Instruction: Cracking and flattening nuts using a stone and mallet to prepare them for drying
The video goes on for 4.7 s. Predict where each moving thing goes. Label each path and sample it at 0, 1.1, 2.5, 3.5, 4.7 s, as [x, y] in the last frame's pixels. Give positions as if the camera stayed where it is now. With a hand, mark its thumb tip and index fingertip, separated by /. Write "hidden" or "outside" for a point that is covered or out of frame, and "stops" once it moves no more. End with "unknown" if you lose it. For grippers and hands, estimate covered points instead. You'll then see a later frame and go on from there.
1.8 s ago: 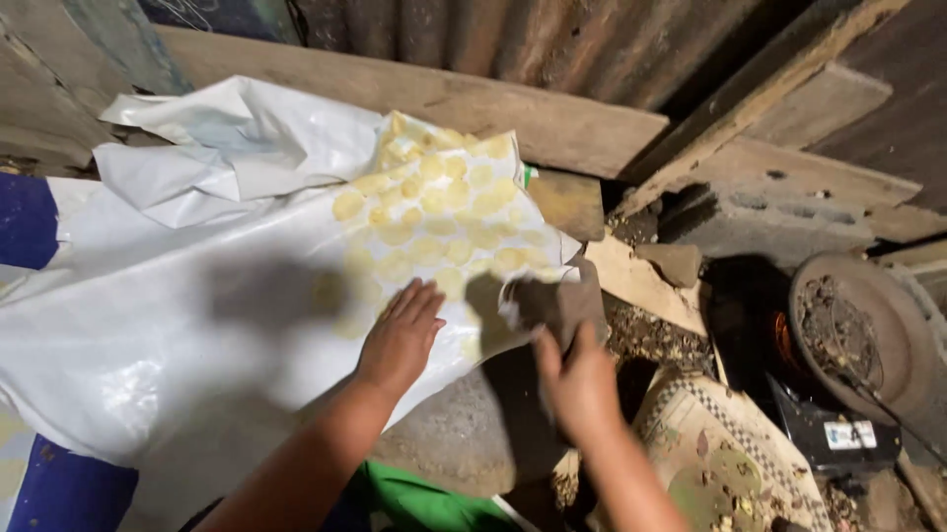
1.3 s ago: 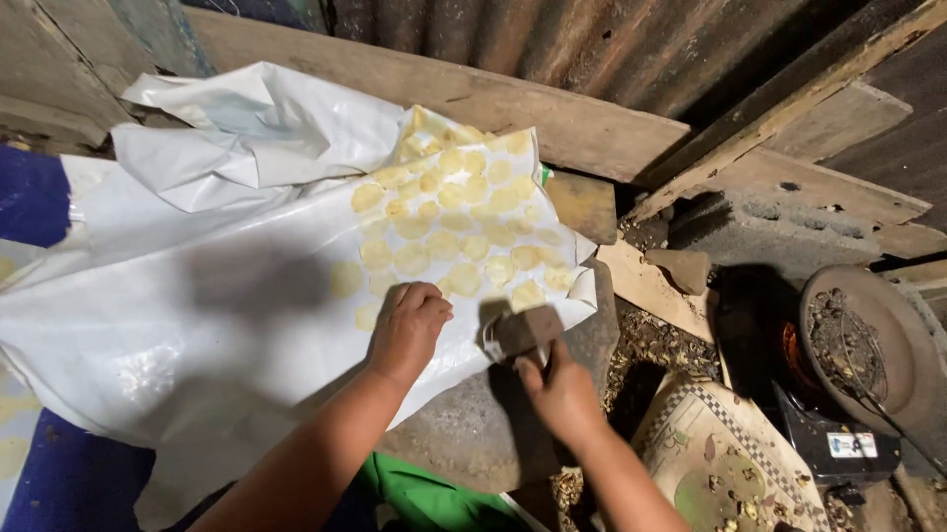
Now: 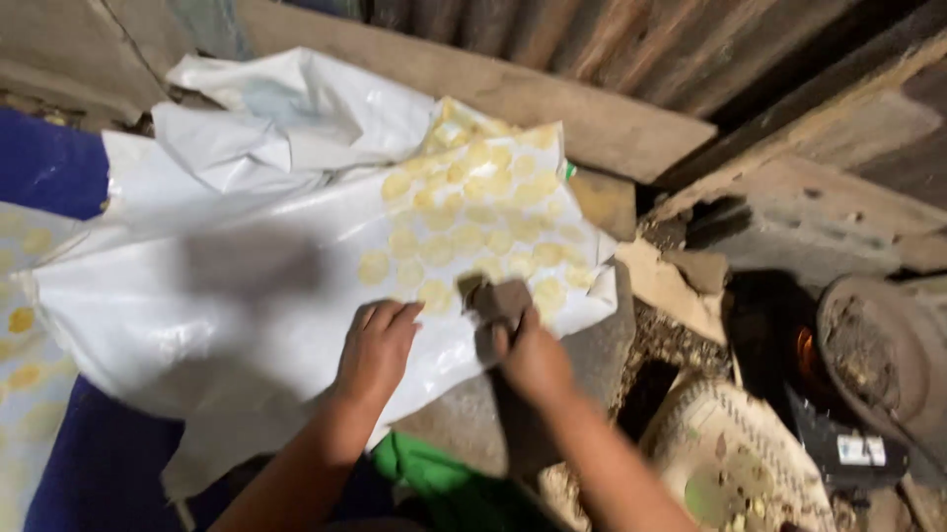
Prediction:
short-handled metal mallet: [505, 306] [559, 284] [502, 300] [497, 332] [497, 332]
white plastic sheet with flattened nut chips: [326, 266] [318, 257] [561, 303] stops
round grey cracking stone: outside outside outside [852, 514] outside
left hand: [422, 326]/[422, 306] [469, 349]/[470, 318] [352, 363]/[352, 351] [416, 323]/[430, 251] [709, 480]/[694, 476]
right hand: [498, 332]/[525, 321] [537, 319]/[557, 324] [504, 339]/[526, 331] [856, 528]/[862, 530] [764, 530]/[763, 529]

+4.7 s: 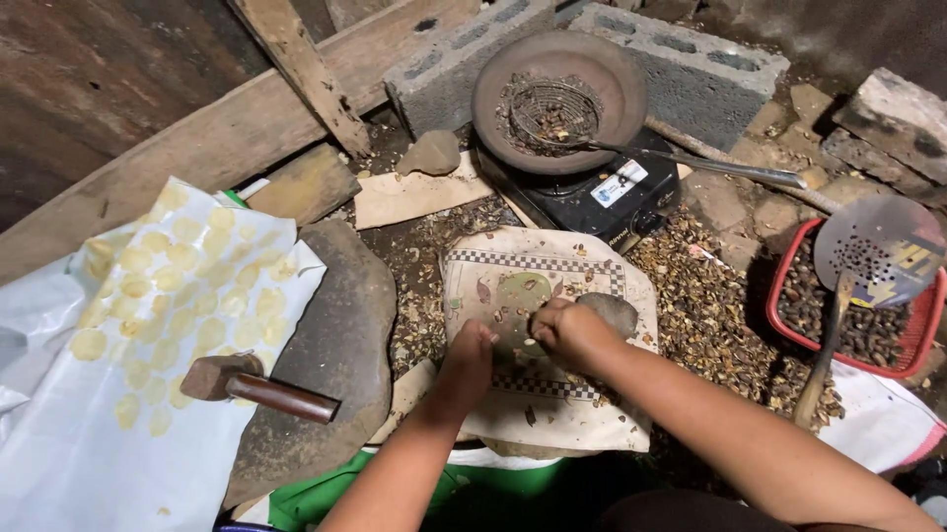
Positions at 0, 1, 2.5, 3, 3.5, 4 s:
short-handled metal mallet: [249, 387] [249, 387] [292, 349] [309, 257] [273, 218] [298, 275]
white plastic sheet with flattened nut chips: [141, 362] [141, 362] [56, 420] [65, 405] [55, 404] [59, 420]
left hand: [494, 332]/[489, 337] [459, 347]/[471, 331] [221, 342]/[220, 335] [262, 313]/[262, 309] [264, 312]/[266, 295] [234, 336]/[227, 325]
right hand: [540, 336]/[542, 335] [483, 349]/[480, 349] [278, 381]/[299, 355] [277, 295]/[291, 275] [240, 261]/[270, 257] [279, 308]/[323, 287]

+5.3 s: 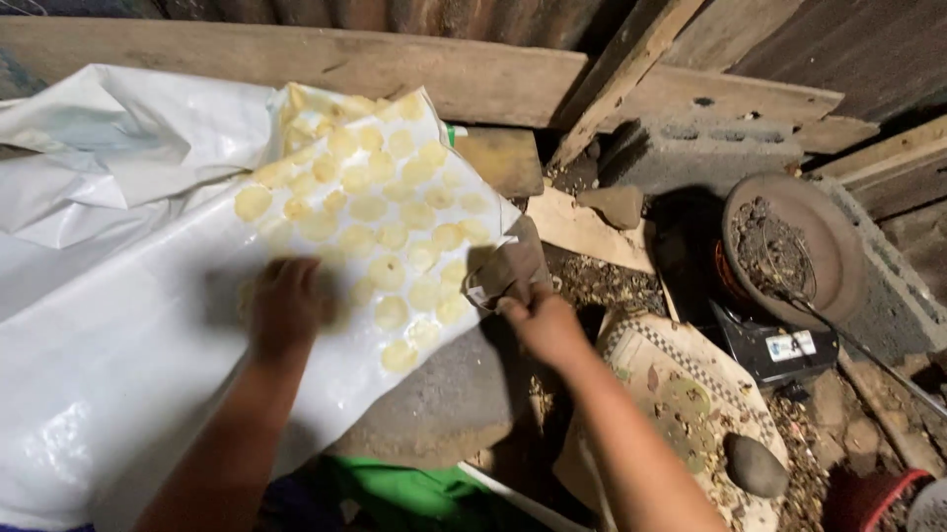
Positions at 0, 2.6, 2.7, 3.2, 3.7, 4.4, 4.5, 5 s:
short-handled metal mallet: [509, 276] [498, 311] stops
wire mesh strainer ladle: [777, 263] [810, 270] [816, 271] [846, 310] [796, 359] [847, 439] stops
perforated metal skimmer with wooden handle: hidden outside outside outside outside outside outside [892, 276]
scoop of roasted nuts: hidden [868, 287] [880, 288] [914, 334] [707, 442] hidden hidden hidden
left hand: [313, 284]/[317, 276] [564, 470]/[564, 426] [607, 458]/[647, 435] outside/[785, 519] [717, 454]/[719, 443] [707, 449]/[716, 418] [695, 445]/[709, 416] [705, 449]/[715, 421]
right hand: [504, 306]/[531, 302] [885, 418]/[868, 403] [902, 424]/[887, 408] outside outside outside outside [914, 394]/[906, 374]

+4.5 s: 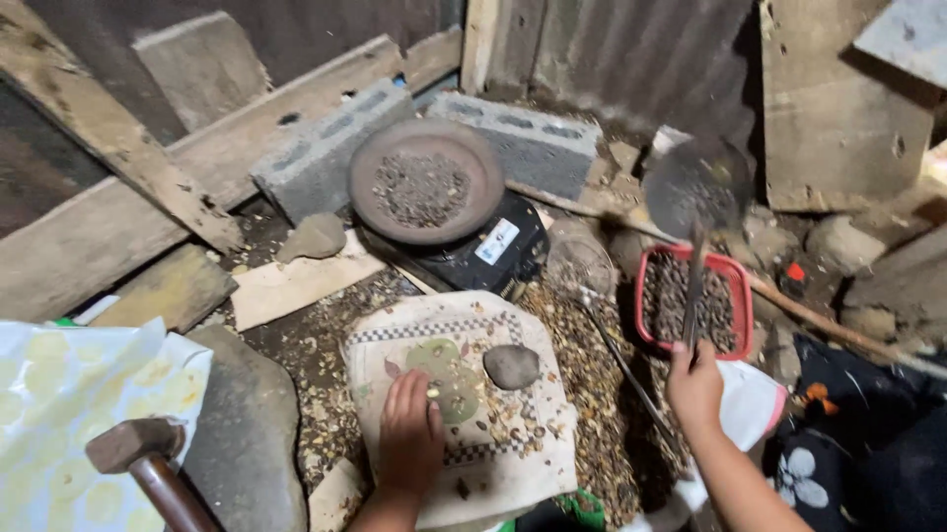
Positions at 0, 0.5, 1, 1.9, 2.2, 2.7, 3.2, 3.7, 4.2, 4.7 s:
round grey cracking stone: [512, 366] [512, 366] [512, 366] [512, 366] [512, 366] [512, 366] [500, 368] [461, 362] [455, 368] [430, 386]
perforated metal skimmer with wooden handle: [697, 194] [465, 149] [453, 168] [436, 187] [430, 145] [446, 154] [431, 175] stops
left hand: [430, 409]/[425, 376] [435, 408]/[426, 378] [433, 407]/[424, 377] [432, 406]/[423, 377] [432, 407]/[421, 375] [425, 407]/[418, 376] [434, 399]/[421, 371] [445, 394]/[436, 386] [424, 399]/[427, 385] [418, 394]/[417, 385]
right hand: [680, 349]/[688, 350] [539, 225]/[533, 210] [536, 218]/[530, 217] [509, 239]/[501, 236] [522, 230]/[516, 211] [525, 226]/[523, 214] [507, 400]/[487, 353] [467, 381]/[456, 347] [461, 386]/[451, 355] [439, 403]/[421, 376]

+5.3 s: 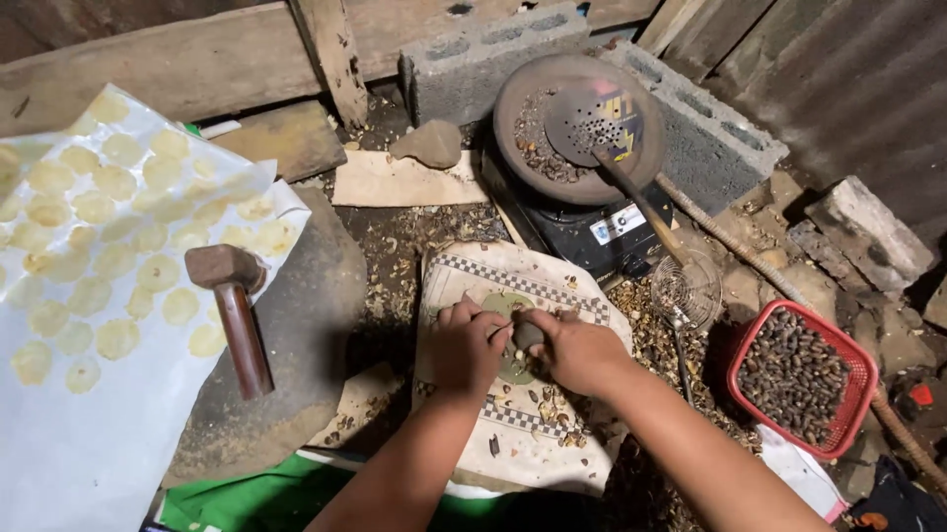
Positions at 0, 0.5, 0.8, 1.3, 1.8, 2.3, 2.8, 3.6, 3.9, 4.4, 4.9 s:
round grey cracking stone: [528, 334] [525, 309] [529, 332] [523, 313] [529, 313] [517, 315] [502, 323] [516, 309] [514, 333] [519, 312] [524, 340]
left hand: [505, 336]/[499, 326] [494, 338]/[490, 331] [506, 336]/[498, 328] [484, 340]/[484, 329] [505, 342]/[493, 330] [481, 338]/[481, 330] [482, 338]/[480, 329] [483, 341]/[484, 330] [496, 338]/[490, 329] [489, 340]/[486, 327] [493, 341]/[485, 334]
right hand: [535, 350]/[527, 320] [531, 325]/[532, 296] [533, 350]/[527, 315] [519, 334]/[525, 301] [529, 333]/[532, 294] [518, 336]/[521, 303] [513, 348]/[501, 318] [520, 331]/[520, 297] [526, 361]/[517, 330] [516, 337]/[521, 300] [536, 363]/[531, 336]

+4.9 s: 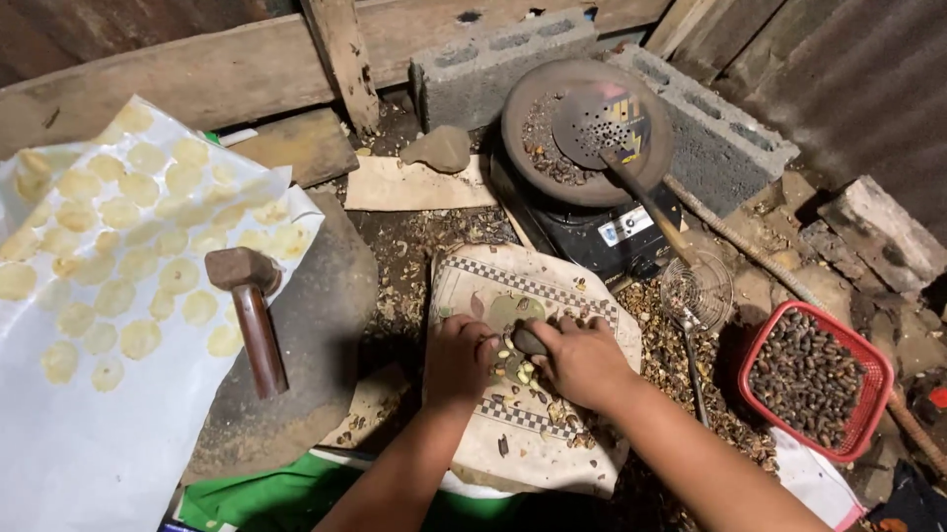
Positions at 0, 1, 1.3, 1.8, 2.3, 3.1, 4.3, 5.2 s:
round grey cracking stone: [530, 340] [556, 315] [553, 323] [526, 292] hidden hidden hidden [564, 331]
left hand: [499, 341]/[491, 335] [496, 360]/[494, 346] [491, 359]/[492, 339] [431, 289]/[434, 286] [371, 264]/[361, 258] [372, 271]/[363, 267] [373, 256]/[365, 252] [511, 381]/[517, 378]
right hand: [542, 362]/[537, 336] [565, 338]/[555, 291] [549, 354]/[546, 302] [520, 312]/[528, 300] [456, 148]/[462, 147] [485, 145]/[497, 152] [421, 156]/[421, 152] [560, 355]/[559, 315]

